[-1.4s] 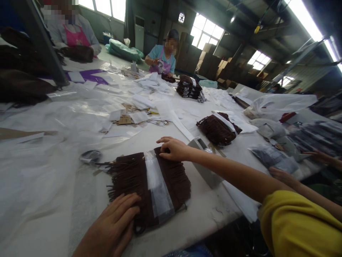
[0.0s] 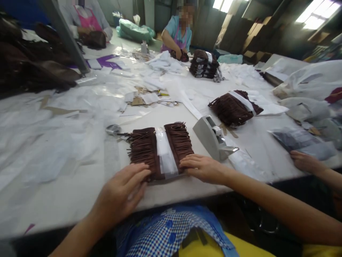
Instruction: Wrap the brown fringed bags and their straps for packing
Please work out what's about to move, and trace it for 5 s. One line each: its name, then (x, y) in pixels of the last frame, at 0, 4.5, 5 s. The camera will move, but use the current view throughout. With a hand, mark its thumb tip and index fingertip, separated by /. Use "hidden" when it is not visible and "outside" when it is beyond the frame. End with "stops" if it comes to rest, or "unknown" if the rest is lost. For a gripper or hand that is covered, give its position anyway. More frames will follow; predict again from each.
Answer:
brown fringed bag with white wrap band: (159, 151) (238, 95) (238, 95)
brown fringed bag with long strap: hidden (38, 12) (152, 118)
right hand: (189, 172)/(184, 175) (145, 125)/(138, 114) (164, 107)/(161, 108)

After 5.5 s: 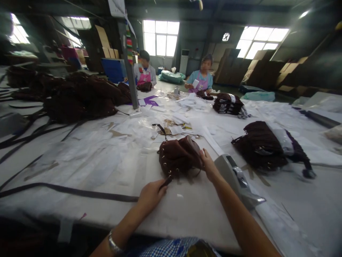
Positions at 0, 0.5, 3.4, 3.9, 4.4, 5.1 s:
brown fringed bag with long strap: (181, 156) (183, 157) (192, 149) stops
left hand: (166, 188)/(167, 189) (169, 180)/(169, 187) unknown
right hand: (199, 153)/(198, 150) (178, 180)/(174, 181) unknown

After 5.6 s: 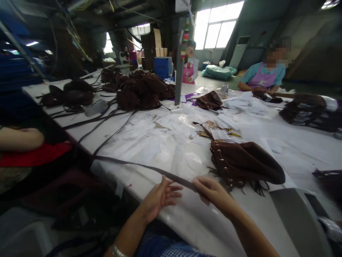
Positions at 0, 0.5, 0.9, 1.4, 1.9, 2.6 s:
brown fringed bag with long strap: (245, 163) (246, 165) (246, 165) (242, 164) (248, 166) (239, 167)
left hand: (166, 174)/(177, 182) (73, 169)/(77, 167) (195, 207)/(203, 221) (201, 170)/(200, 165) (137, 157)/(137, 154) (83, 208)/(86, 204)
right hand: (193, 181)/(197, 193) (227, 191)/(227, 187) (194, 173)/(186, 173) (235, 186)/(224, 192) (197, 187)/(190, 193) (155, 157)/(150, 159)

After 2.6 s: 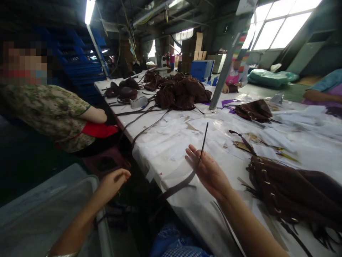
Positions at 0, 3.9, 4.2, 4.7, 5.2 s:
brown fringed bag with long strap: (297, 194) hidden (267, 169) (296, 195) (288, 191)
long translucent strap sleeve: hidden (157, 194) (150, 201) (142, 198) (153, 190)
left hand: (131, 177)/(132, 175) (153, 183)/(161, 176) (164, 188)/(170, 181) (157, 182)/(158, 175) (163, 183)/(162, 180)

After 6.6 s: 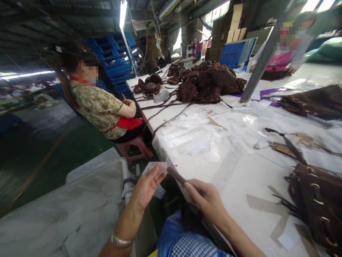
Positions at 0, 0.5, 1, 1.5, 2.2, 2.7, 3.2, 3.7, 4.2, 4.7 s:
brown fringed bag with long strap: (317, 203) (313, 201) (314, 201) (317, 204) (316, 215) (312, 208) (311, 207) (341, 226) outside hidden
long translucent strap sleeve: (155, 171) (151, 172) (153, 172) (162, 177) (146, 158) (149, 166) (156, 169) (158, 176) (170, 172) (195, 191)
left hand: (158, 167)/(157, 165) (155, 168)/(153, 167) (158, 169)/(157, 169) (170, 178)/(170, 175) (165, 165)/(167, 163) (157, 166)/(163, 173) (160, 162)/(158, 175) (171, 162)/(167, 174) (176, 168)/(166, 175) (214, 169)/(217, 178)
right hand: (186, 184)/(183, 192) (183, 187)/(181, 196) (184, 188)/(183, 196) (181, 187)/(182, 198) (171, 168)/(170, 152) (172, 160)/(173, 165) (188, 164)/(187, 162) (207, 167)/(199, 156) (234, 184)/(214, 162) (227, 194)/(208, 160)

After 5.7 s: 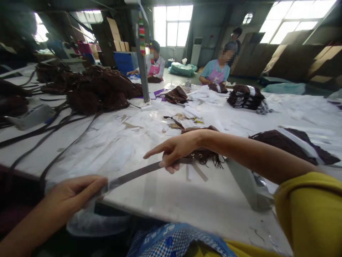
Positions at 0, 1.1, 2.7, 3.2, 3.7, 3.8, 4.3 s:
brown fringed bag with long strap: (203, 139) (206, 140) (211, 137) (208, 138) stops
long translucent strap sleeve: hidden (159, 180) (162, 185) (161, 175) (165, 176) (167, 175) (202, 164)
right hand: (156, 168)/(139, 157) (186, 166)/(173, 155) (178, 169)/(170, 160) (193, 149)/(189, 149) (197, 159)/(197, 161) (194, 161)/(188, 156) (174, 180)/(168, 177)

